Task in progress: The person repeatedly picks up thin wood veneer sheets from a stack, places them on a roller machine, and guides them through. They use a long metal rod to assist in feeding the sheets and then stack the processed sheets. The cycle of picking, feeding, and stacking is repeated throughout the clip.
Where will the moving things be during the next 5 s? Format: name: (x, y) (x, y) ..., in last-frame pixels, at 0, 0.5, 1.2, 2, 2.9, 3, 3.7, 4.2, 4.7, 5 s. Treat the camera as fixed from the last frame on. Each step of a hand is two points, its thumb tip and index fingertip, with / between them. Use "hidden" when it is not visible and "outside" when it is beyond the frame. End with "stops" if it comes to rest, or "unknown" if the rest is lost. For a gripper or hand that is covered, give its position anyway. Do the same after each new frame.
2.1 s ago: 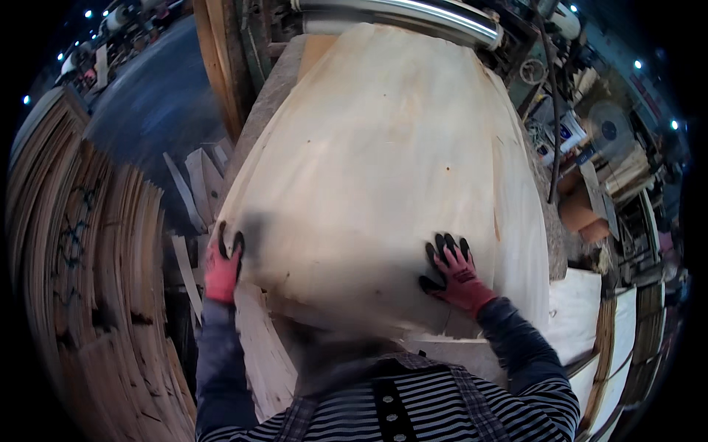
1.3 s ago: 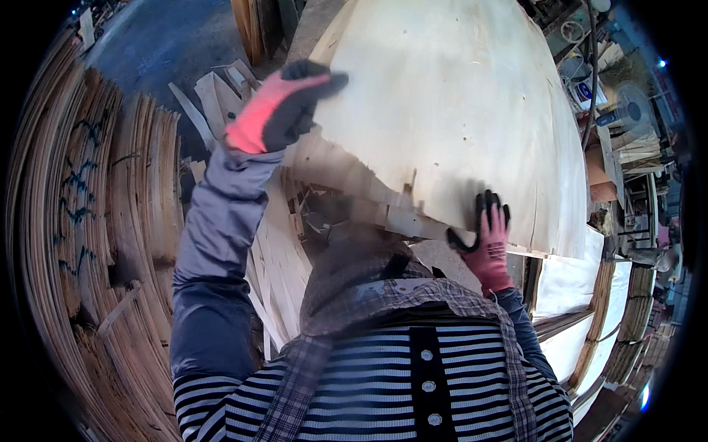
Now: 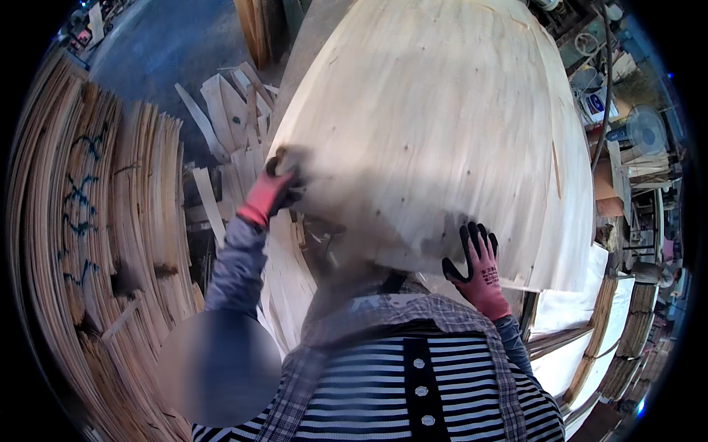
pale veneer sheet with tiny knots: (426, 138) (427, 147) (419, 113) outside hidden hidden hidden hidden hidden hidden
pale veneer sheet with large brown knot: hidden hidden hidden (411, 118) (518, 73) (502, 66) outside outside hidden hidden
pale veneer sheet with ring knot: hidden hidden hidden hidden hidden (451, 255) (493, 141) (532, 158) (537, 92) (520, 29)
left hand: (302, 179)/(290, 166) (292, 182)/(287, 169) (253, 169)/(238, 123) (242, 169)/(245, 156) (349, 209)/(362, 183) (377, 208)/(385, 189) (392, 241)/(373, 205) (446, 201)/(449, 200) (348, 156)/(364, 141) (358, 241)/(343, 207)
right hand: (449, 263)/(465, 226) (442, 284)/(462, 248) (509, 272)/(535, 242) (454, 122)/(463, 89) (556, 259)/(567, 230) (546, 225)/(557, 194) (482, 143)/(501, 115) (485, 301)/(513, 284) (492, 252)/(511, 216) (493, 144)/(502, 116)

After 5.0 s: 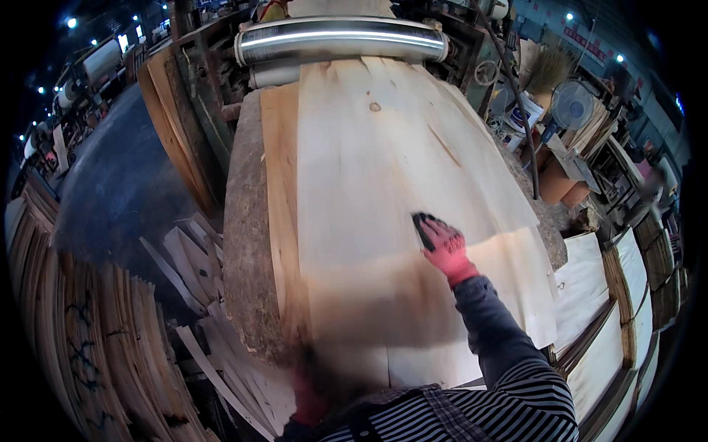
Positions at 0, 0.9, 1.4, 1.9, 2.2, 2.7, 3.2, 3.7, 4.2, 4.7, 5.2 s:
pale veneer sheet with ring knot: (393, 155) (300, 176) hidden hidden hidden hidden hidden hidden hidden hidden hidden
pale veneer sheet with split end: (415, 309) (421, 308) (397, 270) (395, 128) (366, 112) (366, 112) hidden hidden hidden hidden hidden
veneer sheet with gray streaks: hidden hidden hidden (407, 278) (406, 248) (442, 299) (391, 200) (392, 123) (339, 230) hidden hidden
brown-streaked knotty veneer sheet: hidden hidden hidden hidden hidden (327, 334) (327, 334) (327, 334) (360, 395) outside (363, 132)
left hand: (330, 378)/(307, 355) (373, 401)/(385, 377) (281, 356)/(270, 331) (330, 367)/(310, 352) (325, 365)/(320, 347) outside/(417, 404) (327, 390)/(325, 383) (333, 404)/(329, 389) (380, 414)/(359, 402) (278, 418)/(275, 398) (329, 386)/(316, 372)
right hand: (423, 250)/(423, 221) (479, 397)/(497, 369) (439, 375)/(452, 335) (372, 206)/(386, 180) (394, 317)/(396, 275) (521, 405)/(535, 381) (404, 298)/(409, 271) (364, 229)/(371, 196) (445, 377)/(458, 342) (456, 381)/(449, 359) (375, 210)/(370, 184)

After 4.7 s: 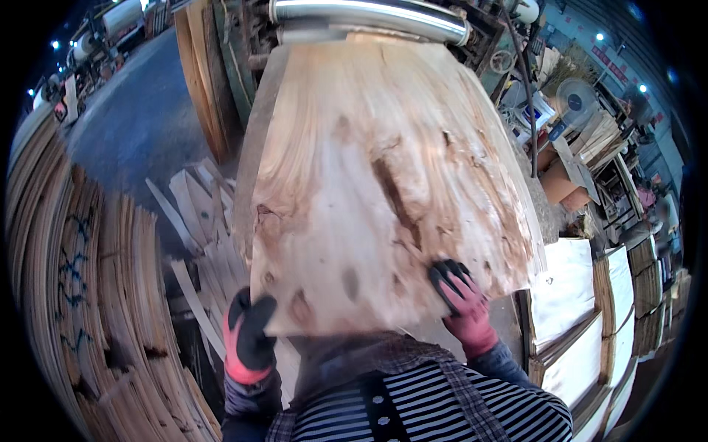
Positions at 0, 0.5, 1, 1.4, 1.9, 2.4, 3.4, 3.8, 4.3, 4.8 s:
brown-streaked knotty veneer sheet: (382, 182) (380, 58) (366, 41) (366, 41) hidden hidden hidden hidden hidden hidden
brown-streaked knotty veneer sheet: hidden (390, 214) (403, 177) (397, 203) (382, 103) (386, 68) hidden hidden hidden hidden
brown-streaked knotty veneer sheet: hidden hidden hidden hidden (398, 253) (398, 253) (404, 170) (395, 149) (376, 104) (363, 71)
knotty veneer sheet with long brown streak: hidden hidden hidden hidden hidden hidden hidden hidden (388, 250) (375, 187)
left hand: (267, 311)/(267, 288) (316, 318)/(305, 304) (343, 291)/(342, 280) (339, 338)/(334, 300) (266, 248)/(282, 245) (328, 324)/(324, 316) (272, 309)/(256, 288) (311, 306)/(289, 284) (321, 315)/(291, 294) (317, 319)/(283, 300)
right hand: (447, 311)/(441, 279) (380, 147)/(378, 123) (422, 305)/(425, 257) (479, 328)/(480, 300) (396, 203)/(399, 179) (363, 164)/(367, 138) (395, 319)/(393, 289) (406, 291)/(397, 261) (371, 203)/(358, 188) (379, 211)/(377, 177)

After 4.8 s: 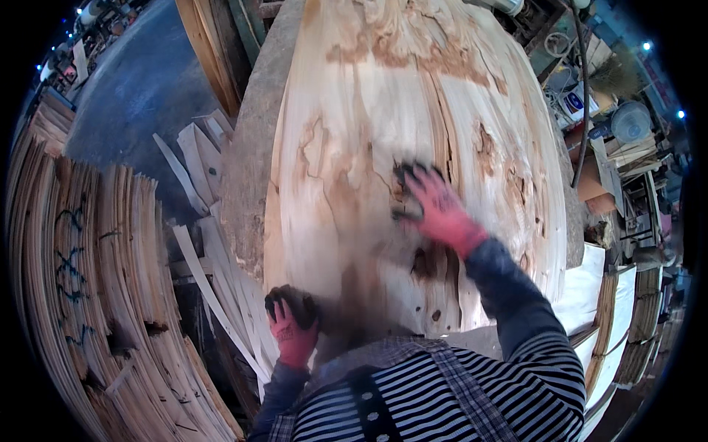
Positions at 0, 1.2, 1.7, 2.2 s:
knotty veneer sheet with long brown streak: (404, 182) (440, 108) (449, 23) hidden
veneer sheet with dark knots: hidden (417, 295) (412, 190) (393, 168)
left hand: (315, 317)/(282, 294) (261, 203)/(254, 177) (275, 303)/(276, 299) (205, 319)/(188, 293)
right hand: (402, 217)/(409, 174) (417, 237)/(421, 205) (400, 129)/(415, 107) (507, 316)/(527, 296)

